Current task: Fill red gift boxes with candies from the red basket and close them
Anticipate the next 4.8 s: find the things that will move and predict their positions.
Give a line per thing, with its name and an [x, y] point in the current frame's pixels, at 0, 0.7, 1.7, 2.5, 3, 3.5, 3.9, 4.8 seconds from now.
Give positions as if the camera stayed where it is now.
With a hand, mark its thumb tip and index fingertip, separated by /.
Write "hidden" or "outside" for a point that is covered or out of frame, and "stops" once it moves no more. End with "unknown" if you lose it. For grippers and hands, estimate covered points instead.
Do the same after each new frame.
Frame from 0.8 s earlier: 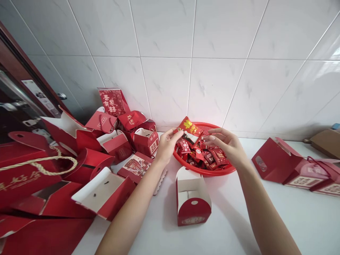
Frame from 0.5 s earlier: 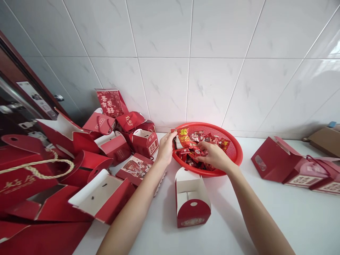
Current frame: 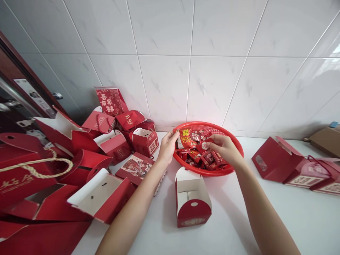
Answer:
red and yellow snack packet: [185, 137] [194, 150] [196, 155] [194, 150] [194, 151] [192, 150] [188, 145] [187, 145]
small red candy with white round print: [205, 146] [201, 142] [196, 145] [194, 140] [195, 141] [193, 140] [186, 135] [186, 135]
left hand: [182, 132]/[180, 133] [191, 140]/[196, 143] [200, 144]/[198, 149] [192, 138]/[189, 144] [193, 138]/[193, 142] [192, 138]/[190, 142] [184, 133]/[184, 136] [184, 134]/[183, 139]
right hand: [204, 143]/[207, 146] [201, 139]/[206, 140] [201, 146]/[198, 133] [216, 157]/[213, 157] [217, 136]/[219, 140] [211, 139]/[215, 139] [218, 150]/[216, 150] [207, 161]/[195, 142]

